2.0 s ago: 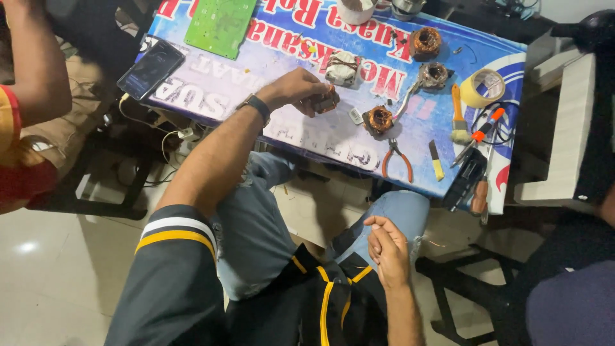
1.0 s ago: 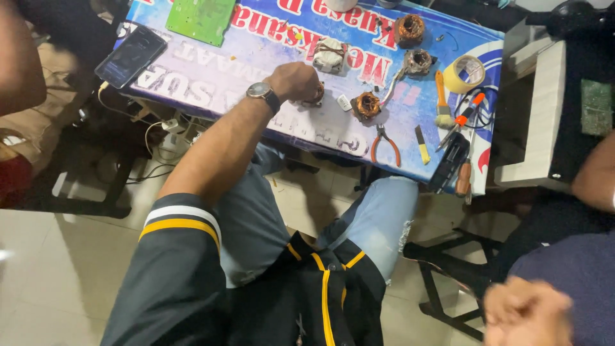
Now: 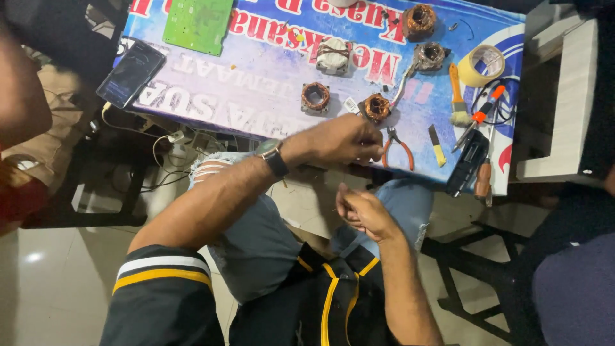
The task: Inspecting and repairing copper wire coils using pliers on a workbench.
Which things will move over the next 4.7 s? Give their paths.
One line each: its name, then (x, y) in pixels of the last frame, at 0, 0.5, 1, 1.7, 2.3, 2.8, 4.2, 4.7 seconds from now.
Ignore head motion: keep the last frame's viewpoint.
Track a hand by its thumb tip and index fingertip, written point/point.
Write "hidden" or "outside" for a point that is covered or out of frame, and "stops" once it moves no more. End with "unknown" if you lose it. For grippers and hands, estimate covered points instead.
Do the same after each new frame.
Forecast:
thin copper wire strand: hidden (364, 146) (354, 158) hidden hidden hidden hidden hidden
left hand: (384, 152)/(377, 159) (367, 132)/(359, 136) (371, 138)/(359, 145) (336, 94)/(328, 101) (315, 98)/(321, 103) (316, 99)/(320, 101) (318, 103)/(324, 103) (320, 104)/(320, 107)
right hand: (341, 184)/(339, 212) (362, 158)/(349, 161) (355, 164)/(349, 168) (353, 142)/(352, 141) (333, 124)/(334, 125) (331, 122)/(331, 122) (323, 112)/(328, 116) (324, 117)/(330, 120)

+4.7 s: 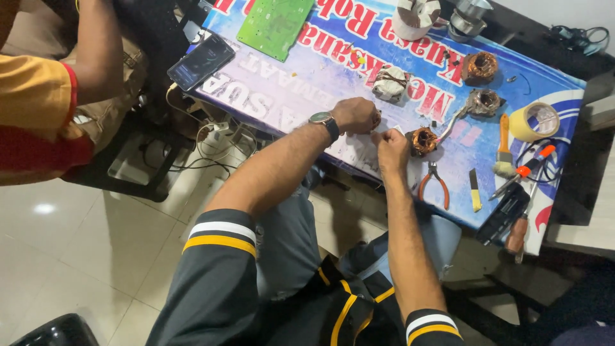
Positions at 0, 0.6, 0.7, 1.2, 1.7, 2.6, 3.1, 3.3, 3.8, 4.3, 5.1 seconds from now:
left hand: (371, 124)/(369, 127) (374, 122)/(368, 128) (374, 122)/(367, 129) (388, 122)/(386, 120) (393, 131)/(391, 129) (393, 131)/(385, 138) (391, 137)/(386, 143) (389, 141)/(385, 147) (390, 139)/(384, 144) (389, 138)/(384, 141) (403, 133)/(397, 133)
right hand: (371, 137)/(375, 141) (371, 134)/(371, 136) (371, 135)/(372, 136) (385, 137)/(383, 139) (402, 138)/(395, 142) (399, 145)/(396, 144) (382, 151)/(381, 151) (401, 147)/(399, 148) (401, 150)/(401, 151) (401, 150)/(400, 153) (403, 158)/(401, 157)

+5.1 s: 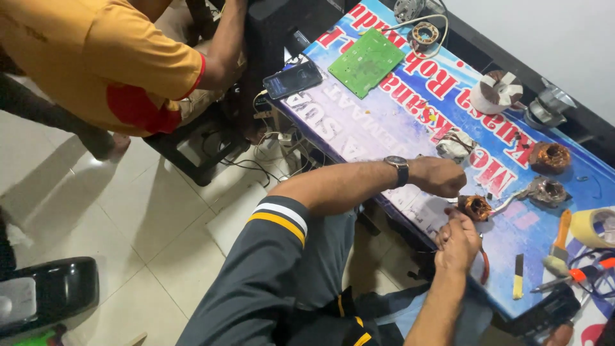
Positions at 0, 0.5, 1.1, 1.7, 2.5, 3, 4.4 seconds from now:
left hand: (458, 192)/(451, 190) (451, 192)/(445, 194) (440, 158)/(441, 157) (427, 166)/(429, 169) (419, 170)/(423, 173) (420, 173)/(424, 177) (448, 135)/(446, 139)
right hand: (452, 216)/(449, 213) (452, 215)/(451, 216) (454, 209)/(449, 213) (429, 196)/(428, 202) (424, 191)/(422, 197) (426, 189)/(423, 192) (443, 246)/(432, 246)

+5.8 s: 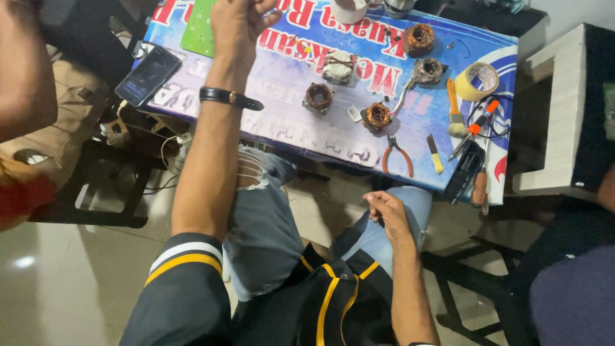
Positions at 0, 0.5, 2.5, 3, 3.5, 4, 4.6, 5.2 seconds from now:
left hand: outside (331, 24)/(335, 31) (319, 107)/(318, 107) (313, 101)/(311, 105) (314, 99)/(308, 103) (321, 100)/(318, 102) (323, 100)/(323, 105) (305, 113)/(318, 110)
right hand: (368, 196)/(364, 198) (362, 178)/(353, 170) unknown

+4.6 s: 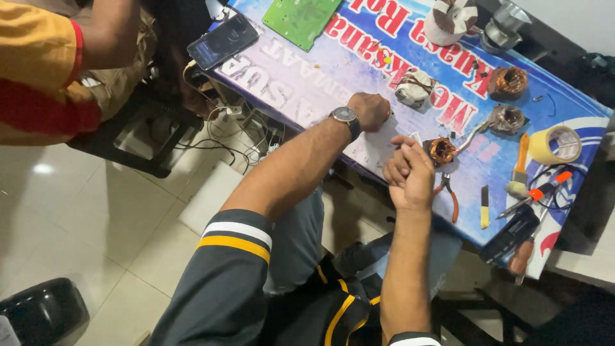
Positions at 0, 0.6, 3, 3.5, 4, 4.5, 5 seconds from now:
left hand: (382, 114)/(380, 119) (362, 123)/(375, 124) unknown
right hand: (404, 146)/(393, 139) (409, 187)/(402, 175) unknown

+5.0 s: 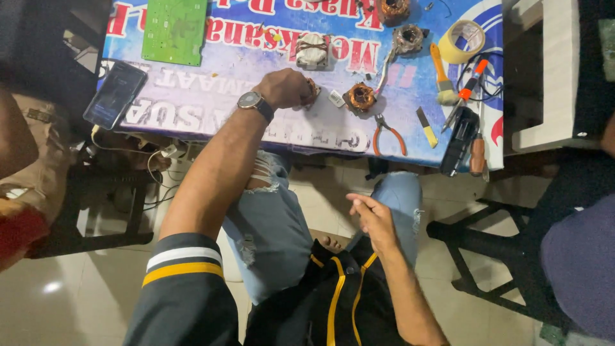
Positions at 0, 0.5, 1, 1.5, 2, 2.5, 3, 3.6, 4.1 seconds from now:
thin copper wire strand: hidden (344, 161) (340, 152) (343, 121) hidden hidden hidden hidden hidden
left hand: (301, 104)/(307, 100) (355, 86)/(343, 111) (336, 112)/(339, 114) (338, 116)/(342, 119) (301, 82)/(299, 92) (302, 90)/(300, 98) (311, 90)/(303, 92) (313, 84)/(309, 87) (336, 25)/(336, 43)
right hand: (357, 201)/(351, 194) (341, 177)/(330, 180) (329, 174)/(320, 173) (338, 127)/(332, 126) (317, 124)/(311, 134) (310, 116)/(305, 126) (309, 109)/(307, 119) (309, 107)/(305, 116) (319, 124)/(321, 119)

